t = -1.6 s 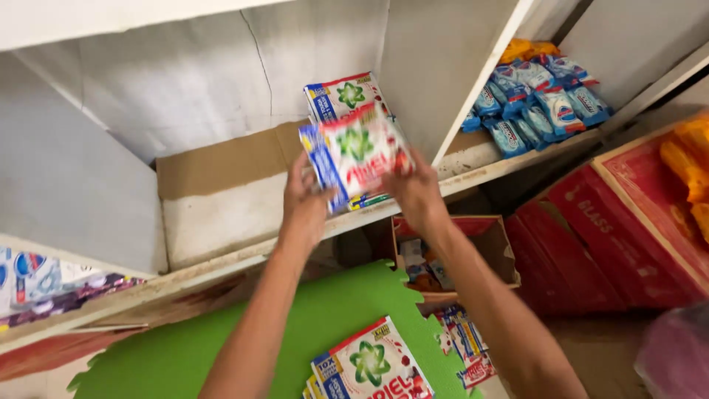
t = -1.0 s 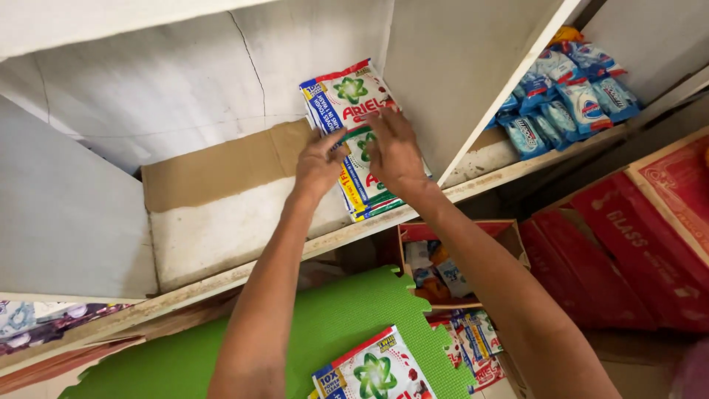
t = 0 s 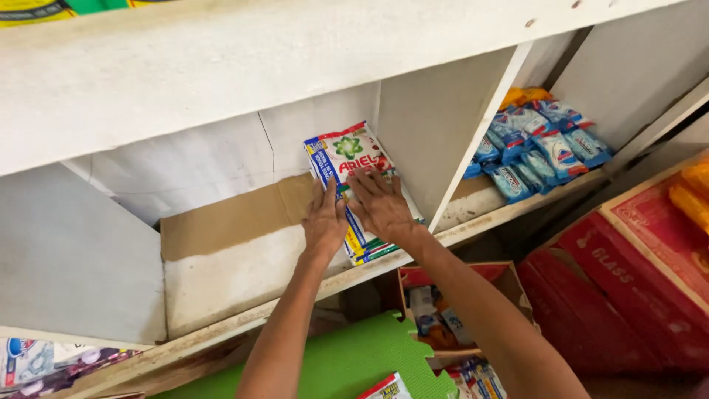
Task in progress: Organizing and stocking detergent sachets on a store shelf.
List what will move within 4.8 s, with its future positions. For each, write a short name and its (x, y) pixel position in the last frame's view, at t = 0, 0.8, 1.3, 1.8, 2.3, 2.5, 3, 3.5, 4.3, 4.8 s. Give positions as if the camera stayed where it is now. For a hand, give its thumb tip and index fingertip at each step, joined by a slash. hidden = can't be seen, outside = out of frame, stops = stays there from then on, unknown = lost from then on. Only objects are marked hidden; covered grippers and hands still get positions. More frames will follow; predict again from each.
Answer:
red and white Ariel detergent sachet: (388, 391) (388, 391) (388, 391) (388, 391) outside outside outside outside outside outside
left hand: (342, 202)/(332, 179) (346, 201)/(332, 181) (364, 220)/(355, 195) (356, 349)/(345, 313) outside outside outside outside outside outside
right hand: (352, 205)/(352, 178) (353, 204)/(353, 179) (374, 219)/(381, 194) (387, 301)/(391, 297) outside/(373, 377) outside/(369, 383) outside outside outside outside

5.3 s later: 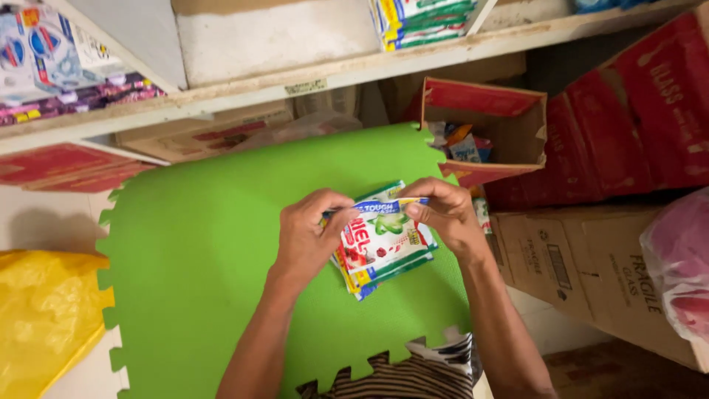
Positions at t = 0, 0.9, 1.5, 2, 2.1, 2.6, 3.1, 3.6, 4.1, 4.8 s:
red and white Ariel detergent sachet: (383, 233) (377, 236) (377, 230) (376, 212) (378, 214) (368, 215) (364, 198) (357, 197) (365, 191) (367, 189)
left hand: (352, 210)/(348, 205) (348, 220)/(346, 220) (357, 207)/(358, 203) (349, 198)/(359, 208) (350, 203)/(362, 207) (356, 204)/(355, 191) (335, 191)/(340, 183) (354, 225)/(343, 192) (355, 215)/(348, 187) (358, 209)/(354, 190)
right hand: (407, 207)/(405, 201) (399, 218)/(400, 210) (391, 206)/(392, 194) (393, 215)/(392, 202) (395, 214)/(394, 189) (385, 216)/(384, 203) (384, 206)/(388, 176) (383, 214)/(383, 200) (388, 212)/(385, 188) (390, 208)/(389, 197)

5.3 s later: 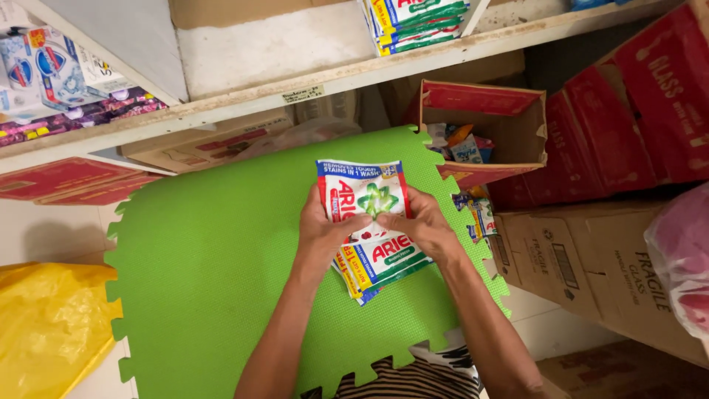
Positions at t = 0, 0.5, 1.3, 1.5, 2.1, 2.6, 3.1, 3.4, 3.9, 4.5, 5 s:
red and white Ariel detergent sachet: (363, 199) (363, 195) (380, 198) (373, 199) (372, 199) (372, 193) (392, 194) (385, 188) (376, 185) (387, 173) (403, 141)
left hand: (369, 216)/(347, 183) (351, 209)/(343, 180) (356, 197)/(364, 193) (357, 197)/(359, 184) (347, 199)/(348, 195) (343, 181)/(338, 192) (365, 201)/(365, 203) (332, 162)/(346, 176) (341, 170)/(343, 172) (350, 190)/(341, 176) (360, 152)/(365, 140)
right hand: (377, 220)/(376, 195) (389, 200)/(384, 194) (410, 183)/(383, 176) (389, 200)/(382, 190) (395, 197)/(389, 180) (394, 190)/(378, 180) (399, 187)/(379, 180) (400, 188)/(379, 176) (393, 186)/(383, 179) (404, 187)/(400, 168) (432, 154)/(430, 133)

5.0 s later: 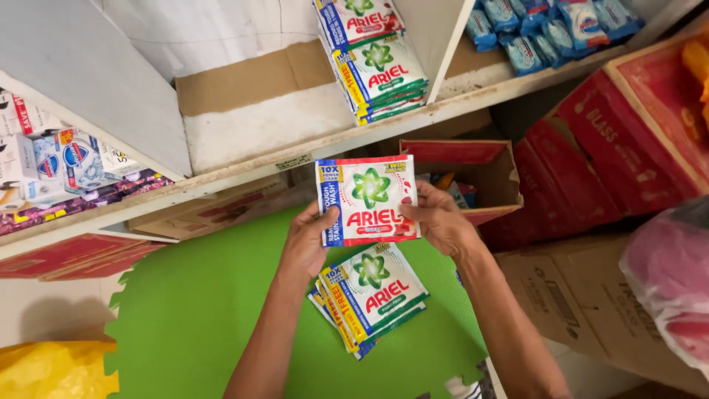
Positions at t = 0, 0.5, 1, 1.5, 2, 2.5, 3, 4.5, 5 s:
red and white Ariel detergent sachet: (368, 201) (371, 176) (370, 102) (377, 82) stops
green and white Ariel detergent sachet: (376, 287) (376, 287) (376, 287) (376, 287) (376, 287) (376, 287) (380, 285) (371, 274) (365, 274)
left hand: (335, 211)/(340, 200) (336, 182)/(341, 180) (352, 130)/(350, 114) (356, 109)/(338, 72) (370, 122)/(347, 86) (346, 147)/(329, 125) (365, 272)/(342, 243) (334, 280)/(331, 275) (343, 282)/(342, 278)
right hand: (402, 207)/(398, 188) (398, 193)/(398, 157) (409, 121)/(407, 95) (411, 94)/(408, 79) (399, 104)/(395, 84) (427, 137)/(431, 135) (391, 248)/(389, 228) (389, 279)/(386, 269) (363, 284)/(367, 265)

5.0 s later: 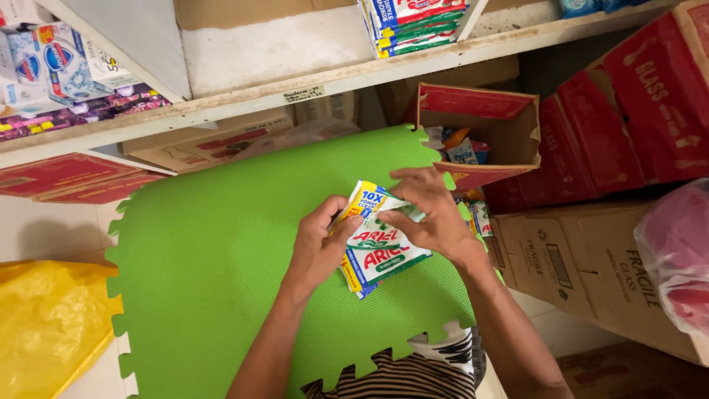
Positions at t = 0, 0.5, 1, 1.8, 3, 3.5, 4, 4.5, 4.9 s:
green and white Ariel detergent sachet: (377, 218) (376, 216) (371, 215) (371, 217) (372, 214) (387, 197) stops
left hand: (359, 219)/(358, 216) (363, 216)/(358, 216) (360, 208)/(358, 212) (365, 219)/(363, 210) (339, 197)/(333, 178) (360, 190)/(355, 181) (366, 194)/(358, 178) (372, 199)/(364, 186) (367, 196)/(363, 179)
right hand: (382, 221)/(387, 202) (374, 215)/(375, 198) (372, 222)/(375, 206) (376, 219)/(377, 199) (386, 213)/(383, 205) (392, 202)/(393, 199) (387, 203)/(388, 197) (389, 190)/(395, 182) (386, 198)/(392, 184)

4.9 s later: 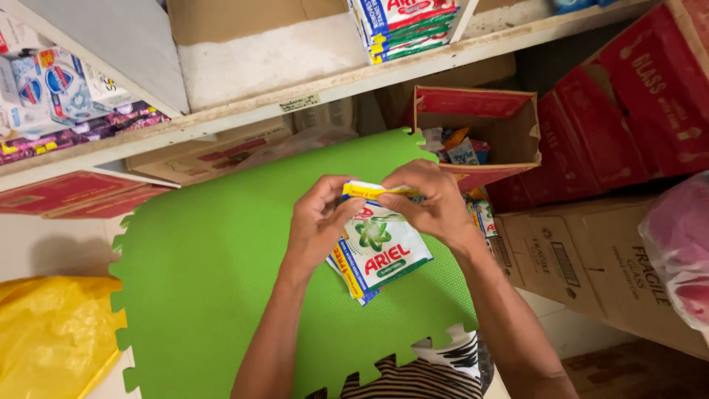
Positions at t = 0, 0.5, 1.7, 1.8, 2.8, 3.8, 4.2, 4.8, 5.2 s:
green and white Ariel detergent sachet: (377, 203) (378, 205) (369, 229) (371, 226) (371, 228) (366, 223) (367, 223) (362, 216) (365, 213)
left hand: (362, 201)/(357, 184) (374, 211)/(365, 199) (359, 221)/(353, 216) (359, 221)/(352, 216) (362, 210)/(353, 212) (370, 212)/(363, 209) (371, 211)/(358, 205) (356, 211)/(352, 199) (360, 208)/(351, 209)
right hand: (381, 202)/(386, 188) (392, 208)/(393, 196) (397, 209)/(400, 204) (396, 213)/(400, 209) (385, 215)/(385, 207) (386, 212)/(381, 194) (379, 212)/(380, 202) (381, 212)/(379, 209) (377, 205)/(382, 203)

